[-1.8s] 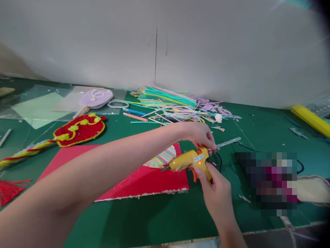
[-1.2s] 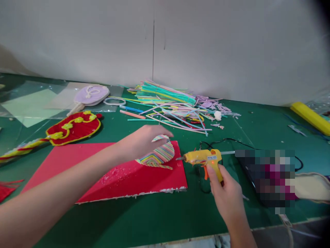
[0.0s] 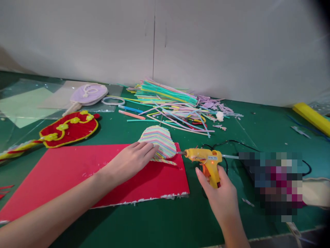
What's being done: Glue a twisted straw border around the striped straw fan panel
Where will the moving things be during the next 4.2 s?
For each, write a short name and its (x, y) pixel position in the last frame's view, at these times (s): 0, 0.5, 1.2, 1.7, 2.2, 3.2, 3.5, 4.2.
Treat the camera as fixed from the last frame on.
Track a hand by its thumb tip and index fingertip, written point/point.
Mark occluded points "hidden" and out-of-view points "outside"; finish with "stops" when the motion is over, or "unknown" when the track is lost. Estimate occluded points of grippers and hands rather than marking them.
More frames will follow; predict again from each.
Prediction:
yellow hot glue gun: (207, 158) (214, 160) (207, 163) (206, 163) (209, 163) (214, 163) (216, 163) (222, 160)
left hand: (148, 155)/(158, 149) (150, 159)/(158, 152) (148, 160)/(158, 151) (148, 159)/(156, 150) (147, 159)/(156, 150) (146, 160)/(156, 151) (146, 160)/(157, 151) (143, 166)/(154, 159)
right hand: (198, 169)/(204, 170) (200, 172)/(209, 176) (196, 173)/(203, 171) (197, 173)/(203, 176) (200, 173)/(207, 181) (205, 174)/(210, 178) (207, 174)/(211, 179) (206, 170)/(219, 177)

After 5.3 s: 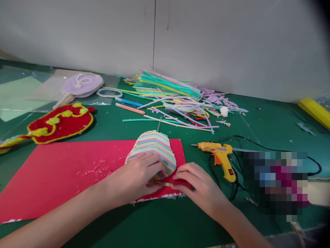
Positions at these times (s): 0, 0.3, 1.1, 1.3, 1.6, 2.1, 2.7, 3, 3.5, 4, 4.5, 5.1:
left hand: (160, 182)/(164, 176) (161, 182)/(165, 175) (160, 171)/(163, 174) (162, 173)/(163, 174) (162, 171)/(164, 173) (161, 171)/(161, 169) (164, 170)/(162, 169) (162, 169)/(162, 169) (150, 170)/(153, 169) (151, 173)/(151, 168) (154, 172)/(152, 166) (165, 171)/(152, 166)
right hand: (175, 185)/(173, 181) (176, 178)/(171, 172) (175, 175)/(171, 175) stops

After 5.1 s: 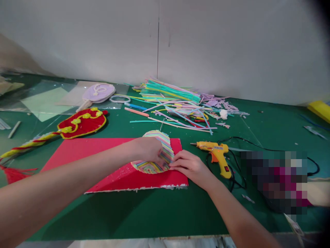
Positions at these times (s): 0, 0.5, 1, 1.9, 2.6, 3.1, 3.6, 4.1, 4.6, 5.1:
left hand: (164, 165)/(154, 161) (161, 166)/(154, 159) (160, 167)/(154, 162) (165, 167)/(156, 160) (158, 168)/(154, 162) (154, 167)/(153, 162) (163, 167)/(154, 162) (162, 167)/(155, 161) (168, 167)/(155, 162) (167, 169)/(157, 161)

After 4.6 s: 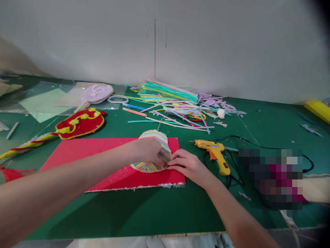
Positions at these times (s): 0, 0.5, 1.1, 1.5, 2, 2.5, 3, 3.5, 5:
left hand: (165, 166)/(153, 161) (165, 168)/(155, 160) (152, 164)/(151, 162) (152, 164)/(151, 161) (156, 165)/(152, 161) (158, 166)/(152, 161) (159, 166)/(153, 160) (161, 165)/(152, 161) (164, 165)/(152, 162)

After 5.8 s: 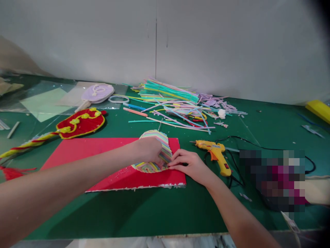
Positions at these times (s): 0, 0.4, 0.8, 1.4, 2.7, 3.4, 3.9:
yellow hot glue gun: (214, 149) (214, 149) (214, 149) (214, 149) (218, 148) (226, 142) (226, 142)
left hand: (164, 165)/(153, 161) (163, 165)/(155, 160) (161, 165)/(155, 161) (137, 146)/(136, 145) (118, 133)/(125, 132) (125, 131)/(132, 131) (124, 131)/(131, 131)
right hand: (170, 167)/(167, 167) (170, 167)/(167, 168) (170, 166)/(167, 167) (178, 151)/(174, 150) (220, 152)/(222, 156) (187, 146)/(189, 150) (176, 124)/(175, 128)

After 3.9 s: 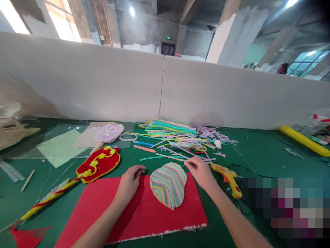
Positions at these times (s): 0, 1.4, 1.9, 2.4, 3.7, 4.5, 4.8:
bunch of pastel straws: (171, 130) (171, 130) (164, 128) (164, 128) (165, 132) (162, 132) (163, 129)

